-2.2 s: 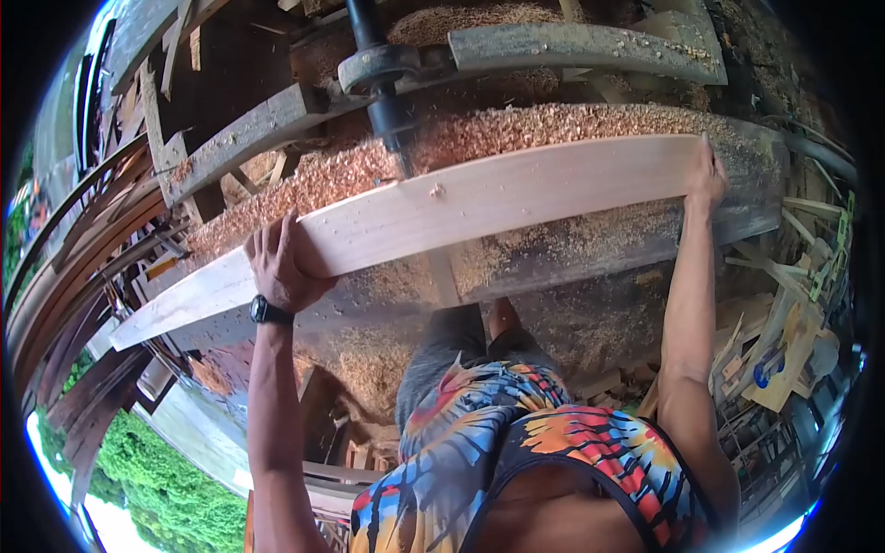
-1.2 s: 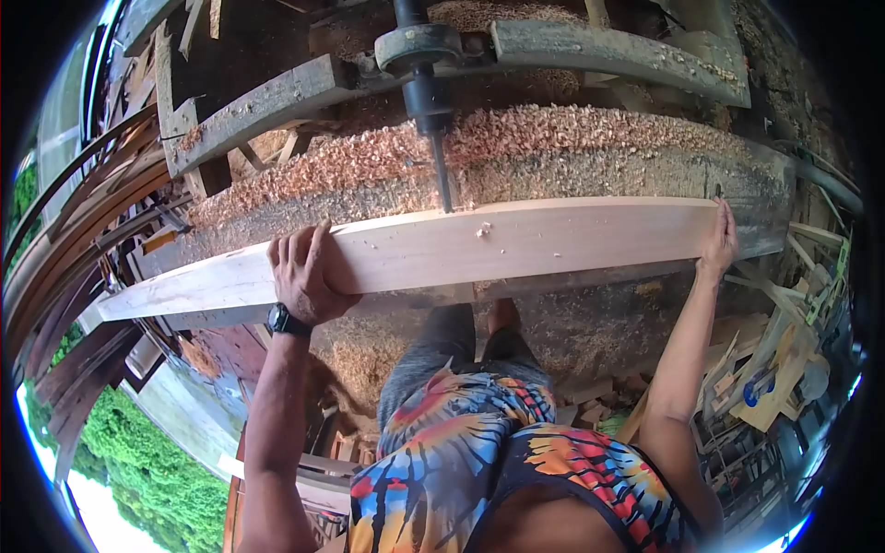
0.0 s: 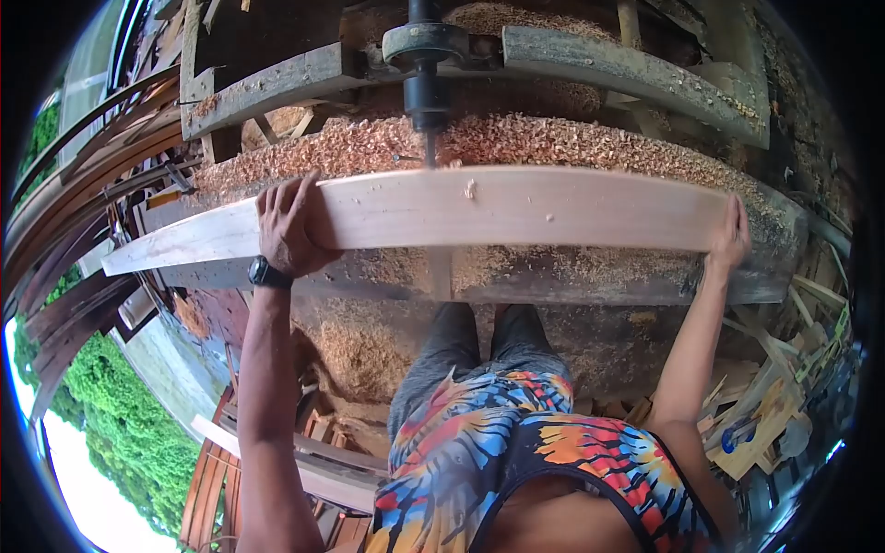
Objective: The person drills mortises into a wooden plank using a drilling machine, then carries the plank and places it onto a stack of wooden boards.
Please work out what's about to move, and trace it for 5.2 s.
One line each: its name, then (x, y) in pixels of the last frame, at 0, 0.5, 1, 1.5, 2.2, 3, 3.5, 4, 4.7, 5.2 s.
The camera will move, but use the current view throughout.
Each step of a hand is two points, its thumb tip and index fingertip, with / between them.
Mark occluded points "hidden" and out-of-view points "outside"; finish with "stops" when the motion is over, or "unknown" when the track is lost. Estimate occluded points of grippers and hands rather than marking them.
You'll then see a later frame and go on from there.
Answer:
long pale wooden plank: (412, 209) (411, 226) (405, 225) (402, 200) (397, 225) (397, 234) (399, 238) (396, 209) (399, 256) (392, 250)
left hand: (334, 240)/(318, 168) (329, 252)/(316, 181) (330, 252)/(315, 182) (329, 233)/(309, 165) (324, 248)/(311, 180) (322, 258)/(312, 190) (322, 261)/(312, 194) (323, 239)/(308, 169) (321, 270)/(313, 206) (319, 262)/(312, 202)
right hand: (734, 197)/(734, 188) (724, 230)/(726, 220) (724, 229)/(725, 220) (730, 197)/(732, 189) (726, 225)/(724, 217) (721, 241)/(721, 232) (717, 246)/(716, 236) (727, 211)/(724, 203) (713, 266)/(710, 258) (716, 258)/(712, 248)

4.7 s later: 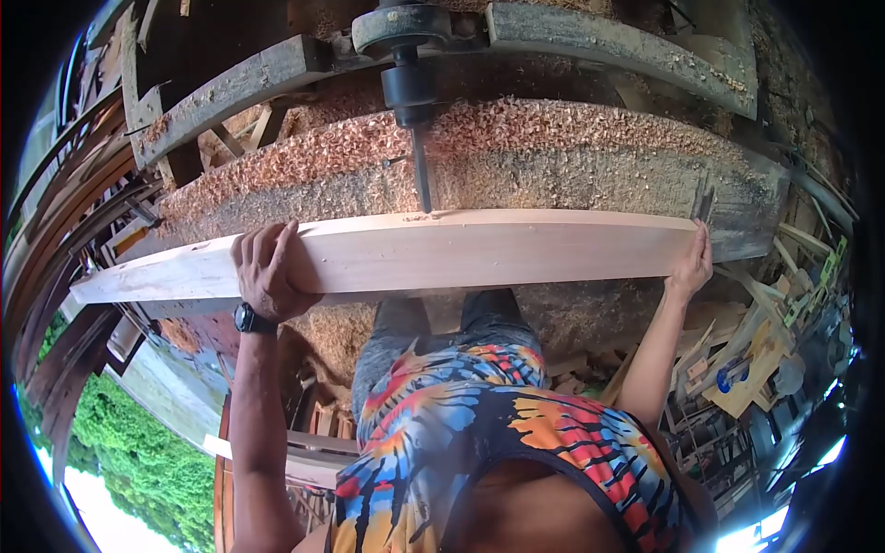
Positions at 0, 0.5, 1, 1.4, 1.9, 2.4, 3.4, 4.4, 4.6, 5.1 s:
long pale wooden plank: (393, 257) (384, 252) (382, 246) (378, 239) (373, 200) (382, 237) (360, 200) (322, 216) stops
left hand: (312, 282)/(293, 220) (309, 275)/(292, 216) (307, 275)/(289, 213) (305, 269)/(284, 205) (303, 247)/(275, 182) (306, 274)/(284, 213) (297, 250)/(269, 182) (240, 264)/(218, 201) (244, 266)/(223, 202) (255, 264)/(239, 198)
right hand: (703, 231)/(699, 221) (705, 224)/(701, 213) (706, 217)/(702, 206) (709, 207)/(703, 197) (714, 163)/(714, 154) (702, 212)/(701, 201) (713, 167)/(706, 164) (677, 149)/(692, 180) (676, 156)/(690, 180) (690, 157)/(706, 184)

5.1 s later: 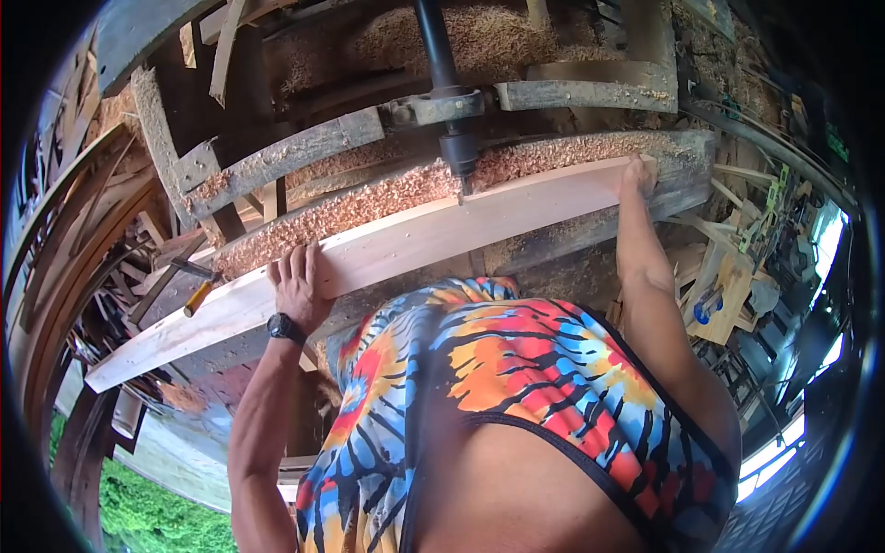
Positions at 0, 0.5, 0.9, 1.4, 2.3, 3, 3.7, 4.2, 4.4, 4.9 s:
long pale wooden plank: (384, 249) (385, 249) (382, 251) (379, 250) (382, 249) (386, 246) (384, 247) (376, 249) (370, 254) (370, 293)
left hand: (327, 294)/(313, 240) (327, 290)/(305, 241) (314, 293)/(293, 247) (308, 291)/(298, 247) (307, 293)/(298, 249) (324, 289)/(312, 246) (331, 292)/(320, 243) (310, 295)/(301, 253) (320, 304)/(302, 252) (330, 335)/(313, 287)
right hand: (629, 151)/(644, 166) (644, 142)/(653, 163) (641, 146)/(643, 164) (631, 146)/(637, 160) (635, 151)/(639, 165) (642, 151)/(646, 167) (644, 148)/(644, 163) (634, 147)/(638, 160) (637, 146)/(647, 158) (629, 197)/(631, 200)

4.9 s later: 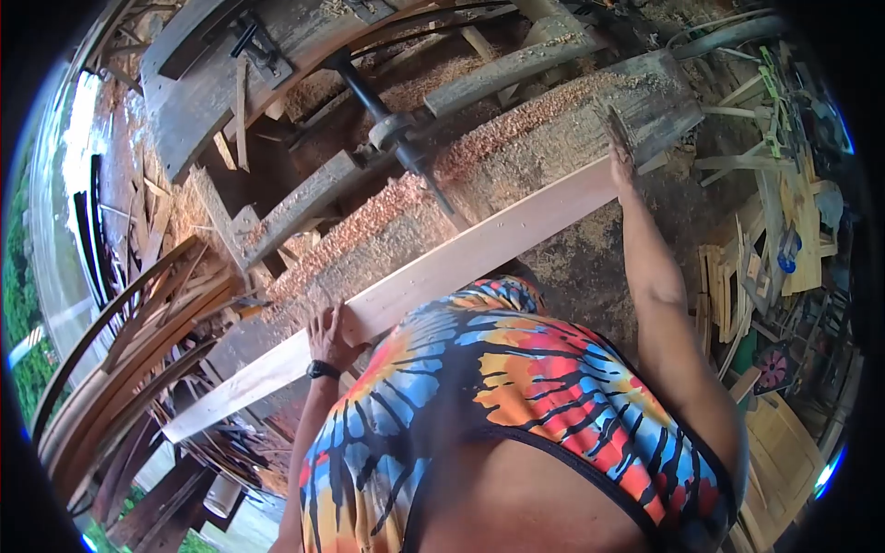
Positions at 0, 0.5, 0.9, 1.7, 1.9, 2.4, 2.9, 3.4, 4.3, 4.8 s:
long pale wooden plank: (390, 300) (376, 326) (338, 353) (294, 361) (292, 368) (292, 348) (285, 352) (297, 377) (367, 323) (390, 297)
left hand: (365, 347)/(338, 299) (326, 366)/(300, 337) (408, 330)/(390, 312) (393, 415)/(383, 419) (436, 373)/(419, 370) (448, 355)/(423, 335) (439, 404)/(424, 390) (354, 359)/(320, 361) (307, 331)/(288, 360) (297, 333)/(281, 364)
right hand: (609, 142)/(623, 150) (556, 202)/(565, 194) (536, 234)/(542, 223) (534, 225)/(532, 214) (532, 224)/(530, 216) (534, 210)/(533, 201) (530, 207)/(533, 188) (527, 214)/(532, 194) (525, 208)/(522, 195) (518, 198)/(513, 187)

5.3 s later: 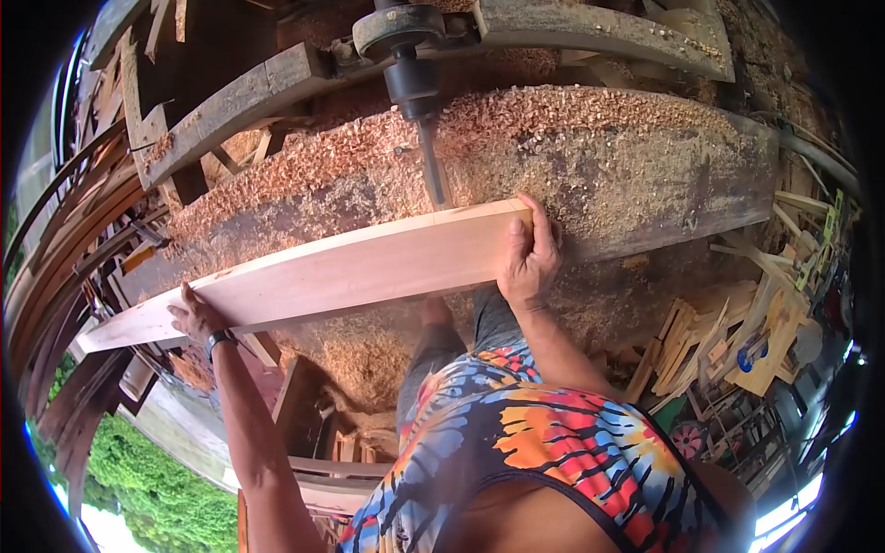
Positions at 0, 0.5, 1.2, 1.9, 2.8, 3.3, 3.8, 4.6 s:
long pale wooden plank: (304, 281) (313, 272) (312, 274) (308, 270) (294, 249) (288, 236) (290, 243) (296, 293)
left hand: (183, 282)/(171, 302) (183, 283)/(173, 296) (185, 278)/(171, 305) (190, 290)/(174, 297) (179, 272)/(164, 290) (169, 266)/(163, 285) (213, 231)/(193, 220) (265, 309)/(245, 262)
right hand: (514, 219)/(522, 194) (512, 208)/(526, 183) (516, 202)/(525, 179) (515, 199)/(525, 174) (514, 167)/(532, 144) (517, 145)/(532, 121) (517, 143)/(529, 123) (501, 246)/(514, 221)

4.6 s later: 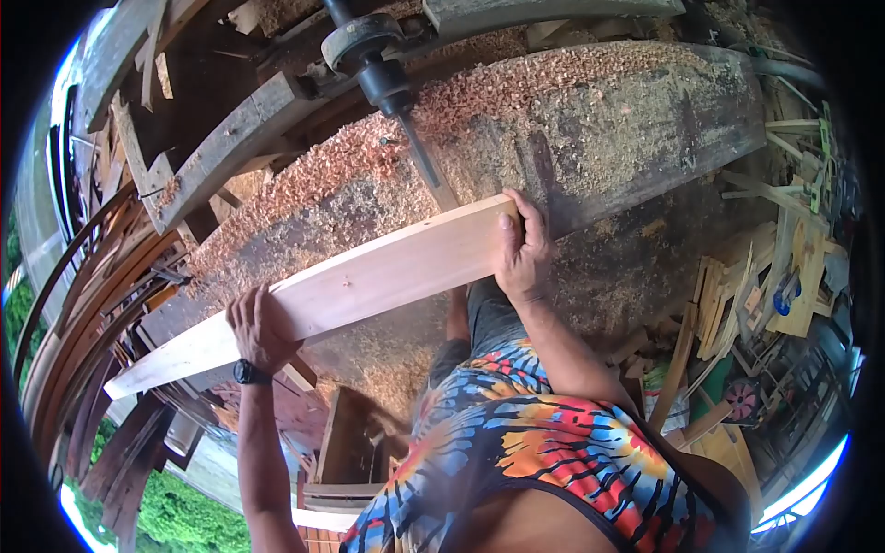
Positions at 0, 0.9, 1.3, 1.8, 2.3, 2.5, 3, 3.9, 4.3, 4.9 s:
long pale wooden plank: (315, 300) (310, 282) (307, 282) (305, 279) (309, 275) (309, 275) (304, 278) (293, 277) (281, 279) (270, 270)
left hand: (291, 329)/(264, 283) (273, 332)/(247, 281) (268, 331)/(244, 280) (267, 329)/(243, 279) (270, 326)/(243, 278) (269, 326)/(243, 279) (268, 326)/(242, 278) (263, 319)/(238, 270) (264, 313)/(235, 266) (260, 307)/(229, 256)
right hand: (503, 216)/(511, 190) (481, 200)/(483, 174) (476, 196)/(477, 172) (472, 195)/(476, 169) (471, 194)/(475, 169) (470, 194)/(474, 168) (470, 192)/(473, 167) (471, 178)/(469, 156) (464, 171)/(463, 149) (458, 151)/(456, 130)

